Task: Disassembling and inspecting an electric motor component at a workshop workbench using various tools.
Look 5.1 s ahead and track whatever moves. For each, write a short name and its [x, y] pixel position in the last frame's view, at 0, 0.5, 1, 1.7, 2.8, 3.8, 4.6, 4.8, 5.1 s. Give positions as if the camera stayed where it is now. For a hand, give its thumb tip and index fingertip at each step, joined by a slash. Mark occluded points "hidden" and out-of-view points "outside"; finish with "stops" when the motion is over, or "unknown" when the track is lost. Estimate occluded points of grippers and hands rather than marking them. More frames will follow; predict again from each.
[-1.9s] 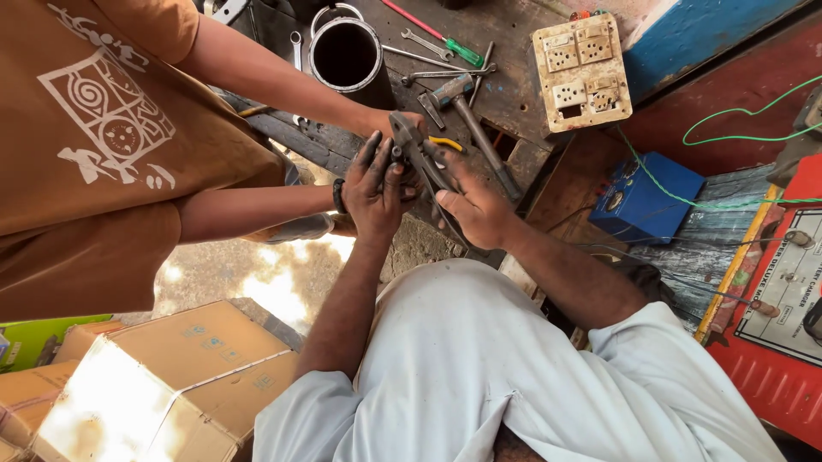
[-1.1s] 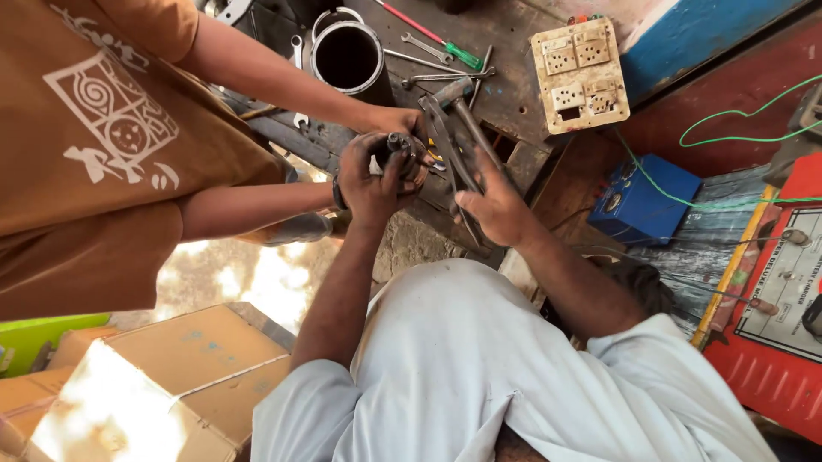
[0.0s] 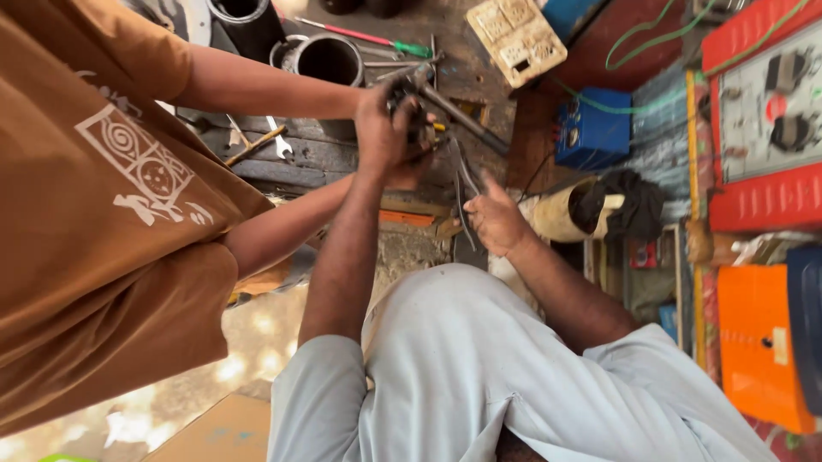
large dark steel pliers: [460, 173] [489, 104] [457, 97] [504, 61] [455, 97] [451, 101] [453, 98] [458, 103] [451, 101]
motor armature assembly with pinion gear: [408, 115] [429, 96] [428, 99] [426, 101] [410, 107] [416, 102] [415, 106] [417, 109] [413, 100]
left hand: [414, 103]/[407, 84] [434, 82]/[427, 63] [435, 93]/[427, 79] [428, 99]/[418, 80] [421, 111]/[410, 80] [425, 114]/[406, 67] [424, 111]/[407, 76] [427, 111]/[411, 75] [427, 115]/[416, 73]
right hand: [471, 203]/[470, 163] [491, 152]/[500, 106] [470, 138]/[470, 101] [505, 116]/[515, 69] [492, 128]/[485, 100] [467, 139]/[466, 115] [497, 137]/[481, 98] [491, 143]/[483, 111] [483, 150]/[480, 130]

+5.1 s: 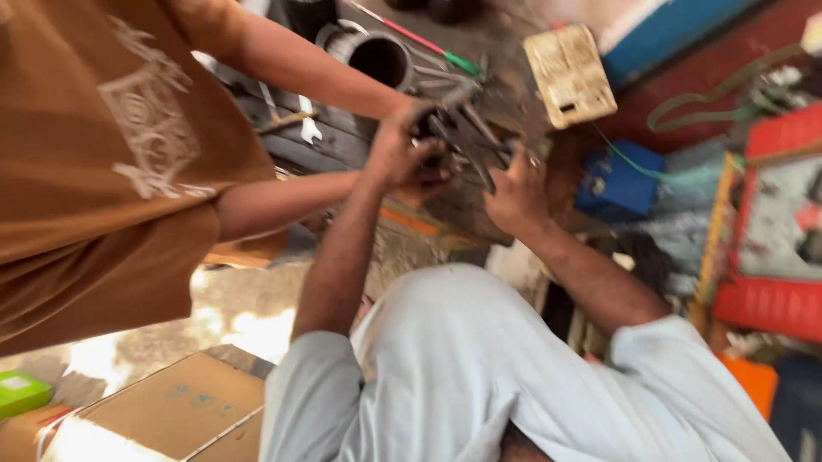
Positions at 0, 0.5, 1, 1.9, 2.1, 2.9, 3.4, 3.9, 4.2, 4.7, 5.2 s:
large dark steel pliers: [467, 141] [471, 158] [467, 157] [471, 139] [475, 137] [465, 149] [450, 135] [436, 130] [449, 143] [465, 150] [456, 142]
motor armature assembly with pinion gear: [428, 136] [431, 143] [418, 138] [423, 134] [427, 134] [425, 153] [410, 145] [405, 136] [419, 143] [421, 144] [412, 131]
left hand: [438, 153]/[436, 111] [435, 151]/[439, 110] [423, 150]/[438, 104] [431, 149]/[438, 101] [433, 150]/[441, 105] [439, 156]/[433, 121] [423, 147]/[424, 120] [420, 145]/[420, 119] [429, 149]/[424, 121] [432, 147]/[425, 118] [416, 137]/[418, 103]
right hand: [489, 196]/[490, 176] [472, 213]/[485, 171] [488, 218]/[493, 178] [509, 173]/[510, 124] [503, 164]/[499, 116] [481, 177]/[489, 135] [480, 171]/[479, 124] [458, 169]/[463, 126] [456, 171]/[466, 129] [465, 190]/[476, 163] [466, 200]/[479, 160]

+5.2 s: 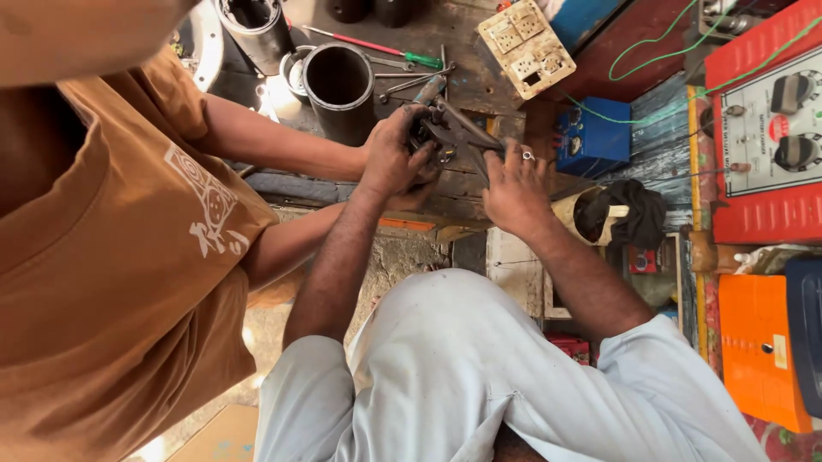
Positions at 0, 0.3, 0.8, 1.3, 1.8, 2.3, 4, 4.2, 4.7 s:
large dark steel pliers: [465, 139] [465, 133] [449, 135] [456, 151] [470, 107] [410, 90] [398, 75] stops
motor armature assembly with pinion gear: [425, 139] [420, 140] [419, 145] [413, 174] [425, 156] [407, 165] [407, 165] [407, 165] [401, 153]
black cylindrical metal sleeve: hidden hidden hidden hidden hidden hidden hidden [433, 126] [412, 128]
left hand: [430, 143]/[426, 111] [429, 103]/[430, 95] [440, 99]/[430, 78] [438, 121]/[421, 113] [441, 129]/[428, 124] [347, 132]/[305, 93] unknown
right hand: [487, 192]/[491, 151] [479, 185]/[487, 146] [447, 179]/[460, 145] [468, 199]/[474, 165] [479, 136]/[481, 129] [427, 104]/[429, 83] [457, 145]/[457, 119] [426, 148]/[417, 113] [414, 149]/[413, 123]

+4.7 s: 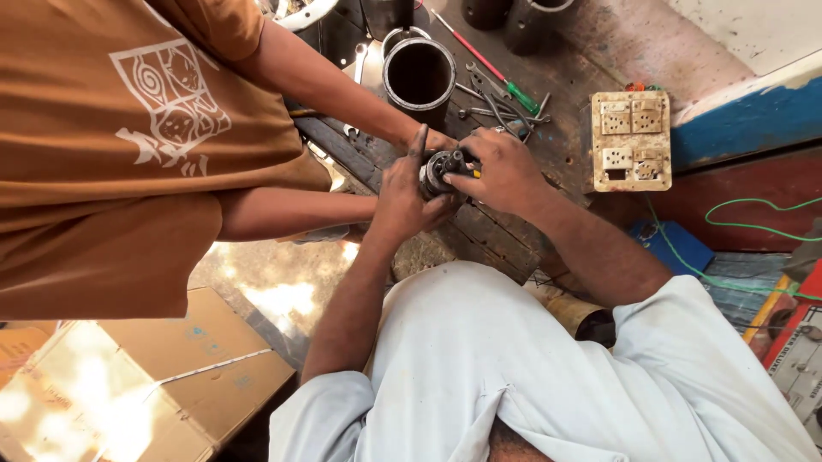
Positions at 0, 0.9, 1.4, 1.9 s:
black cylindrical metal sleeve: [460, 159] [484, 135] [362, 22] hidden
left hand: [449, 199]/[418, 127] [454, 205]/[429, 125] [457, 188]/[421, 142] [466, 176]/[423, 132]
right hand: [449, 180]/[464, 154] [485, 164]/[488, 133] [363, 45]/[366, 13] outside

